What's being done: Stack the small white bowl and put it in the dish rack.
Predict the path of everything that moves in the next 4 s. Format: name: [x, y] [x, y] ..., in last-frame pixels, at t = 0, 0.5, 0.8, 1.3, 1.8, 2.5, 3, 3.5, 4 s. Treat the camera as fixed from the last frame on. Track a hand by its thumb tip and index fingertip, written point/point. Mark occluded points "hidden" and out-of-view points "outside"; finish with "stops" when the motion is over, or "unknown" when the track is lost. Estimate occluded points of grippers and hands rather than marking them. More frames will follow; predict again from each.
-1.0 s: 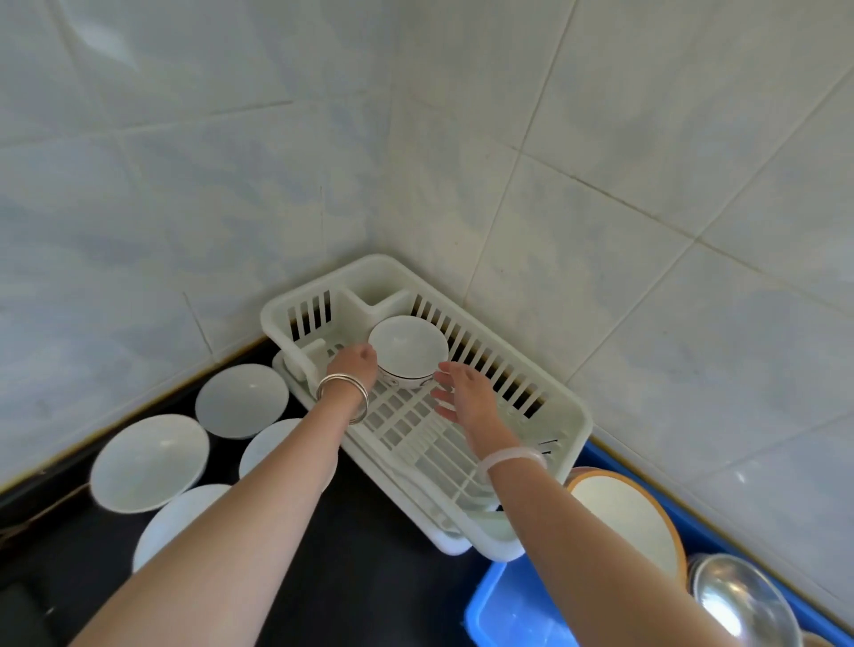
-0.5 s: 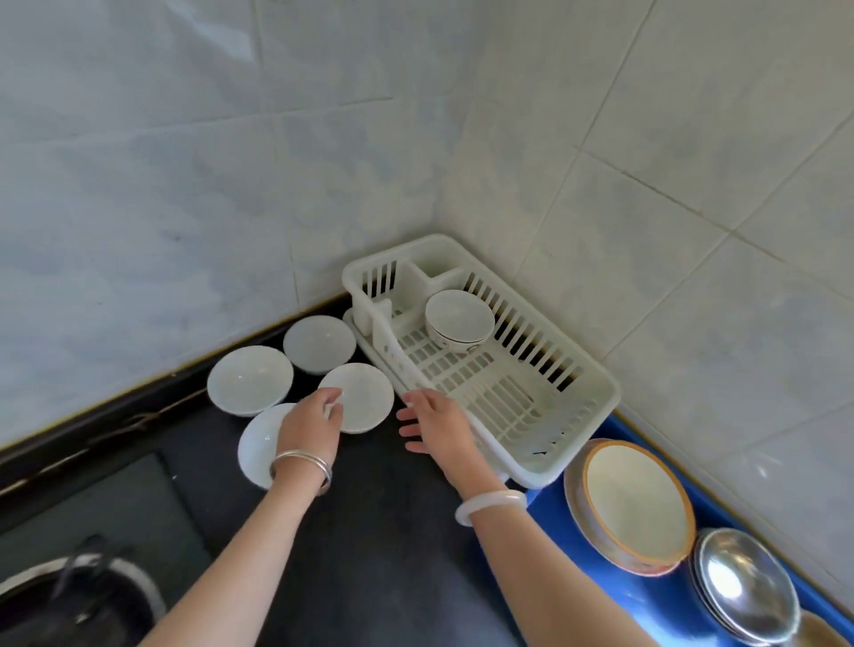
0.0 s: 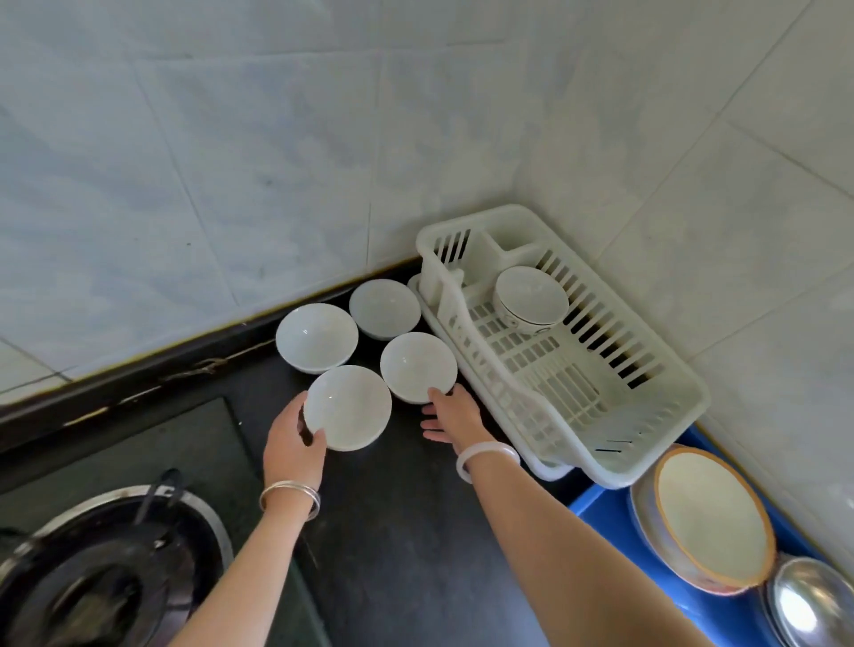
small white bowl: [347, 408] [349, 408] [342, 418] [354, 421] [354, 421] [487, 338] [596, 363] [595, 383] [598, 380]
small white bowl: [418, 367] [421, 362] [370, 383] [351, 405] [353, 407] [496, 325] [606, 351] [605, 373] [607, 370]
left hand: [323, 430]/[306, 393] [319, 429]/[307, 399] [303, 415]/[304, 400] [319, 423]/[316, 400] [320, 420]/[313, 397] [455, 328]/[455, 303] [570, 351]/[573, 332] [568, 375]/[572, 361] [572, 368]/[576, 355]
right hand: [427, 390]/[433, 388] [436, 391]/[438, 373] [397, 397]/[396, 392] [391, 406]/[384, 415] [380, 412]/[382, 388] [540, 320]/[530, 311] [644, 332]/[636, 363] [630, 352]/[632, 377] [636, 356]/[641, 358]

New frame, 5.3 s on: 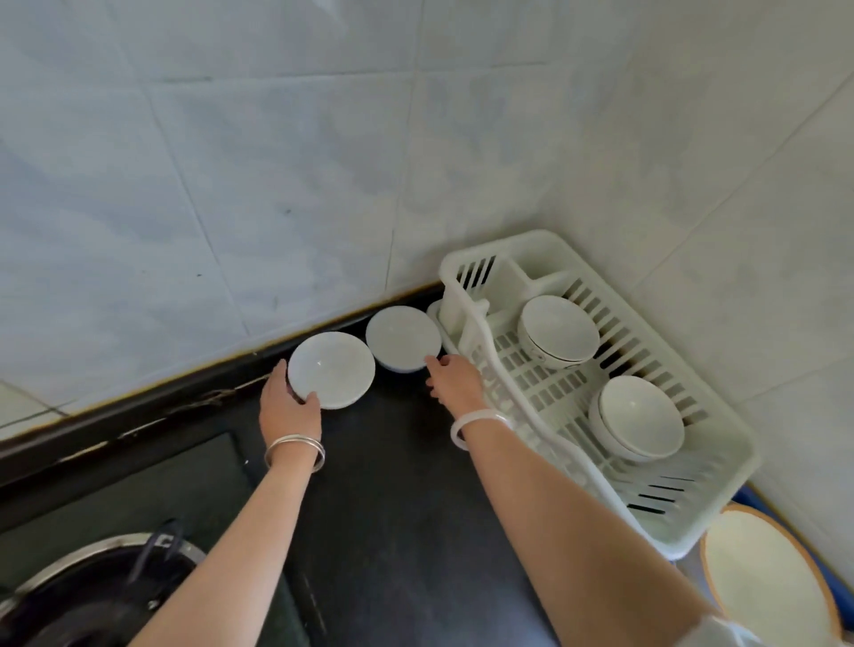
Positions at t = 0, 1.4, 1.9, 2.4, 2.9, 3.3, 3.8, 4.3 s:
small white bowl: [331, 370] [335, 377] [346, 383] [523, 321] [571, 381] [558, 398] [557, 400] [571, 406]
small white bowl: [403, 337] [333, 364] [347, 375] [527, 312] [575, 373] [561, 391] [558, 395] [575, 399]
left hand: [313, 394]/[284, 362] [294, 375]/[291, 368] [306, 378]/[303, 366] [474, 303]/[482, 289] [530, 352]/[541, 356] [524, 361]/[533, 367] [534, 355]/[529, 363] [566, 366]/[560, 347]
right hand: [426, 354]/[434, 362] [367, 370]/[370, 368] [375, 398]/[379, 360] [557, 355]/[561, 309] [590, 414]/[599, 388] [578, 428]/[587, 403] [584, 422]/[590, 409] [698, 421]/[681, 402]

